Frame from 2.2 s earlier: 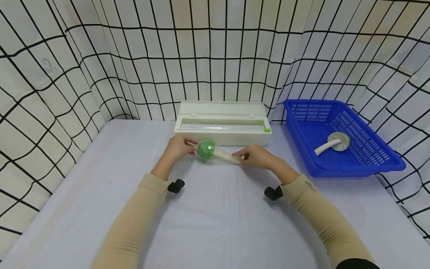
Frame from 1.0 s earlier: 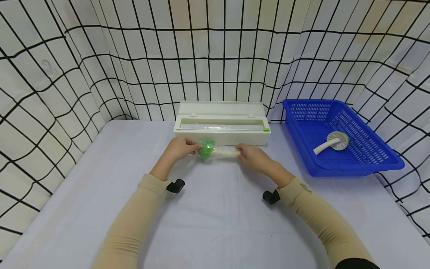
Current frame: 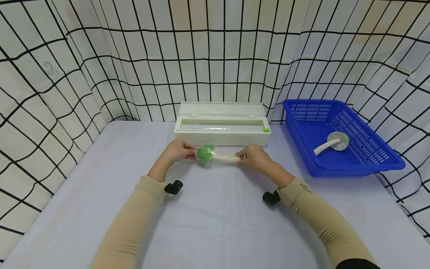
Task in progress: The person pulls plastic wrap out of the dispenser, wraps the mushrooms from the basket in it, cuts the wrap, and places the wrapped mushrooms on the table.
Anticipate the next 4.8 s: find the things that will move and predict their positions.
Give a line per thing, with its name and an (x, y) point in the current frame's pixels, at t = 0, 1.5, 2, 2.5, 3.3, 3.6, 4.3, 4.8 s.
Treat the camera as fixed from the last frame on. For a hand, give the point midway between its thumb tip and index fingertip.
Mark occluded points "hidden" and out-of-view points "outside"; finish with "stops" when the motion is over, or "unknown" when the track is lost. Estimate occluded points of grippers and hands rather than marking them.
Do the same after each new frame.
green-capped mushroom in plastic wrap: (212, 155) (214, 156) (214, 156) (215, 155) (213, 150) (208, 144) (184, 137) (165, 139)
left hand: (189, 152) (189, 152) (192, 151) (196, 155) (194, 146) (189, 141) (165, 134) (147, 135)
right hand: (228, 159) (231, 163) (230, 163) (230, 162) (234, 155) (239, 149) (247, 131) (251, 127)

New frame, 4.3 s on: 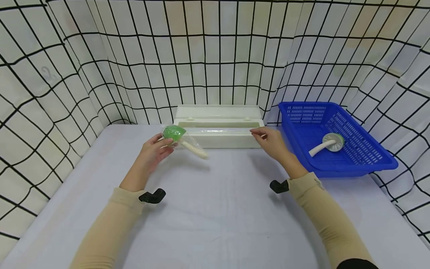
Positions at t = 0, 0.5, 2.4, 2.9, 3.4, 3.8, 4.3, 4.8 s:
green-capped mushroom in plastic wrap: (181, 139) (162, 141) (133, 139) (130, 141) (129, 141) (129, 143) (129, 142) (119, 142)
left hand: (162, 136) (144, 137) (119, 137) (115, 141) (116, 140) (111, 142) (104, 137) (130, 117)

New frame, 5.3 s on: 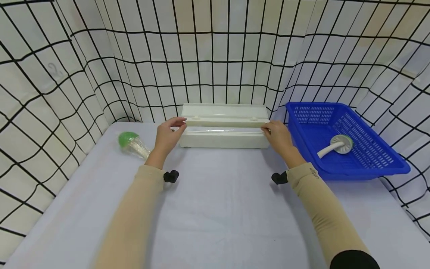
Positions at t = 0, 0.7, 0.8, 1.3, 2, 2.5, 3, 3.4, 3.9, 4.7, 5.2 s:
sheet of clear plastic wrap: (224, 130) (228, 130) (228, 129) (226, 127) (226, 126) (226, 125) (226, 124) (225, 123) (225, 122) stops
left hand: (178, 122) (192, 125) (191, 125) (184, 122) (181, 122) (179, 121) (178, 119) (177, 118) (176, 117) (175, 113) (173, 111)
right hand: (253, 129) (253, 128) (254, 128) (254, 125) (255, 123) (256, 121) (256, 119) (257, 118) (258, 115) (261, 112) (263, 111)

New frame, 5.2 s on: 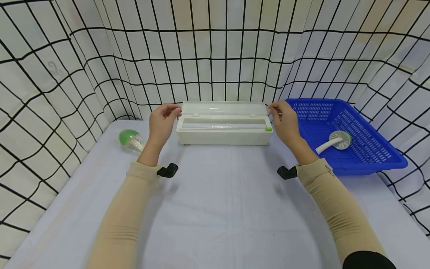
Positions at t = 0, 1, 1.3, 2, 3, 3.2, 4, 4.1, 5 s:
sheet of clear plastic wrap: (225, 116) (226, 114) (226, 114) (226, 114) (227, 115) (227, 115) (227, 118) (227, 117) (228, 128)
left hand: (172, 108) (171, 104) (170, 104) (168, 103) (165, 105) (166, 105) (164, 109) (164, 110) (161, 121)
right hand: (262, 108) (267, 104) (267, 103) (270, 102) (275, 102) (276, 103) (282, 107) (283, 108) (286, 126)

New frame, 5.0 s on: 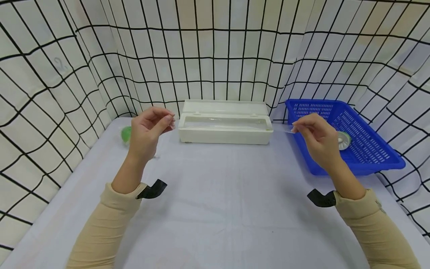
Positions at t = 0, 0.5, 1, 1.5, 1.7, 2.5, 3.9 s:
sheet of clear plastic wrap: (230, 126) (228, 138) (224, 150) (224, 159) (224, 161) (226, 163) (226, 164)
left hand: (164, 118) (164, 136) (164, 155) (168, 171) (172, 174) (179, 181) (181, 180)
right hand: (286, 125) (280, 151) (263, 176) (257, 188) (257, 191) (260, 198) (304, 124)

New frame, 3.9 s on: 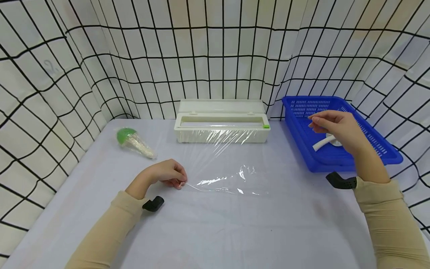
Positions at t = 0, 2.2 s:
right hand: (301, 121) (319, 141)

